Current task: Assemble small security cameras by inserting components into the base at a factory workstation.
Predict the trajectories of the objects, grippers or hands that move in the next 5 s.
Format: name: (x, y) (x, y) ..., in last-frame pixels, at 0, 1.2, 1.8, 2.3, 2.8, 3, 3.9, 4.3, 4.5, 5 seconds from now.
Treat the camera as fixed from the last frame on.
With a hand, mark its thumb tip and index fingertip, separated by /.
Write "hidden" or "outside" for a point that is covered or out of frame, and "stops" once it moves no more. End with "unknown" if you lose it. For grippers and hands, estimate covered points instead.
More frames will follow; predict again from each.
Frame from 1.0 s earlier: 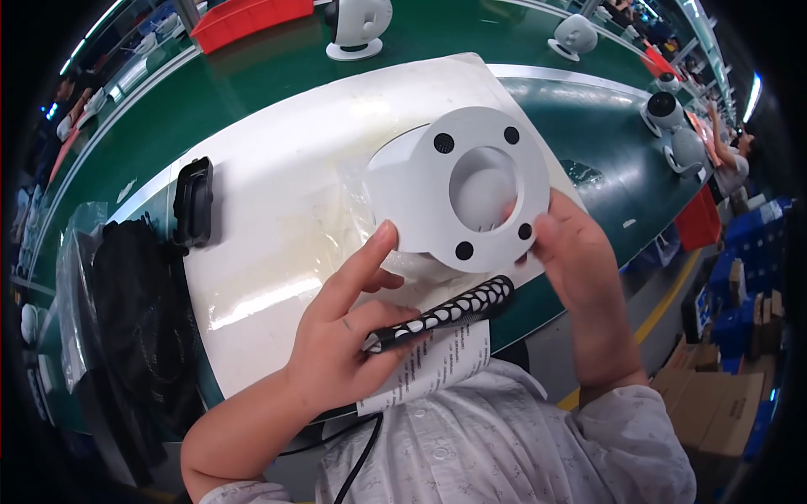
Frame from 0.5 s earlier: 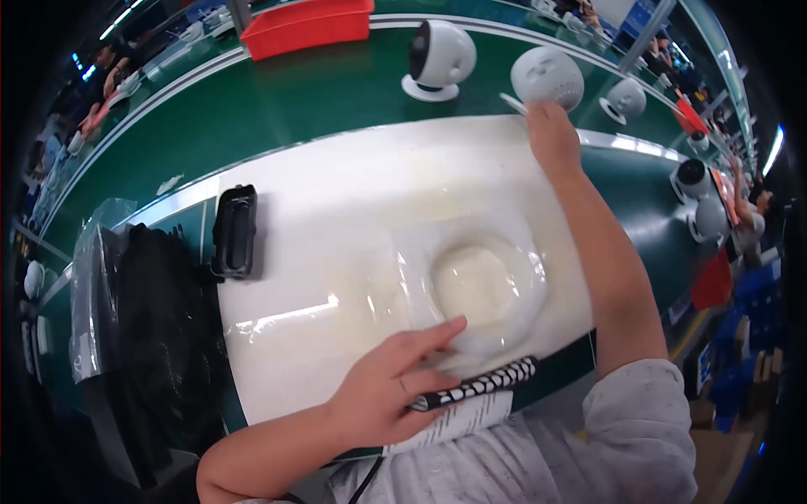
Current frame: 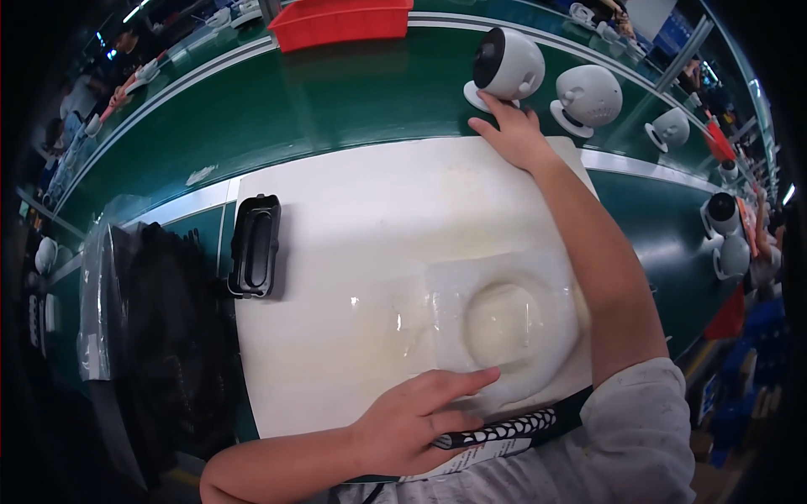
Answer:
white security camera: (506, 68) (543, 338) (543, 338) (543, 338) (543, 338) (543, 338) (526, 344) (523, 344) (522, 343) (535, 339)
small black rubber pad: hidden hidden hidden hidden hidden hidden (544, 327) (547, 322) (545, 320) (554, 313)
small black rubber pad: hidden hidden hidden hidden (534, 477) (706, 305) hidden hidden hidden (609, 303)
left hand: (469, 444)/(481, 421) (463, 434)/(453, 416) (457, 433)/(450, 422) (455, 431)/(445, 421) (461, 437)/(454, 423) (455, 437)/(464, 427) (449, 439)/(471, 434) (439, 439)/(470, 433) (437, 439)/(467, 432) (447, 436)/(470, 433)
right hand: (477, 121)/(482, 99) (507, 450)/(554, 421) (548, 421)/(568, 389) (536, 420)/(565, 420) (502, 481)/(509, 494) (614, 359)/(686, 320) (572, 357)/(650, 286) (578, 356)/(638, 286) (576, 361)/(590, 330) (554, 405)/(559, 397)

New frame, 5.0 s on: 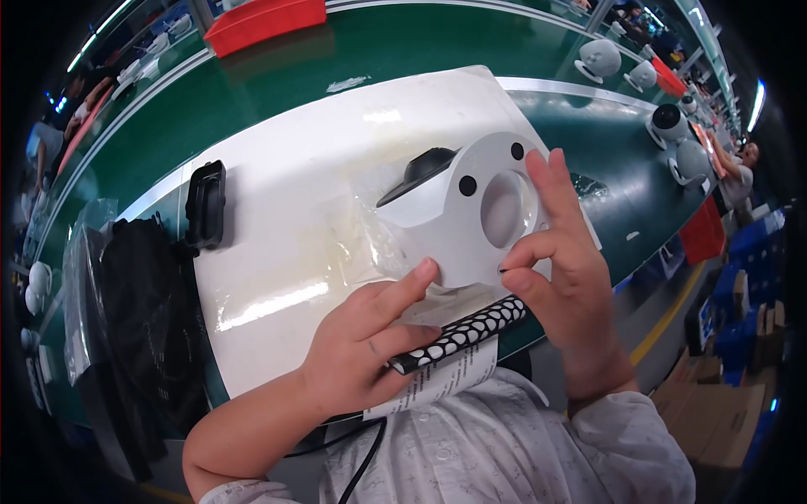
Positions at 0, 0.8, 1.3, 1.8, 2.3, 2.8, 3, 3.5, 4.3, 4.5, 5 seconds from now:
white security camera: (467, 212) (475, 214) (473, 210) (475, 212) (479, 209) (476, 214) (474, 215) (480, 104) (426, 25) stops
black adhesive pad sheet with white backing: (456, 346) (458, 344) (457, 342) (449, 349) (458, 345) (457, 346) (457, 346) (456, 344) (463, 329) (440, 296) (435, 273)
small black rubber pad: (468, 185) (468, 185) (468, 185) (468, 185) (468, 185) (468, 185) (468, 185) (455, 106) hidden hidden hidden
small black rubber pad: (503, 268) (504, 273) (504, 268) (505, 269) (505, 269) (505, 269) (505, 269) (434, 150) hidden hidden hidden
small black rubber pad: hidden hidden hidden hidden (558, 239) (543, 236) (541, 237) (506, 168) hidden hidden hidden
left hand: (413, 352)/(432, 337) (422, 358)/(434, 333) (419, 357)/(430, 334) (416, 355)/(430, 335) (432, 354)/(432, 335) (430, 355)/(426, 336) (428, 357)/(427, 337) (437, 352)/(436, 328) (440, 332)/(431, 301) (423, 289)/(417, 255) (405, 269)/(396, 222)
right hand: (507, 271)/(510, 262) (499, 318)/(502, 268) (493, 338)/(500, 268) (466, 346)/(474, 349) (549, 251)/(562, 245) (546, 252)/(547, 237) (540, 260)/(545, 235) (522, 134)/(519, 116) (474, 140)/(463, 122) (466, 137)/(457, 122) (466, 137)/(457, 123)

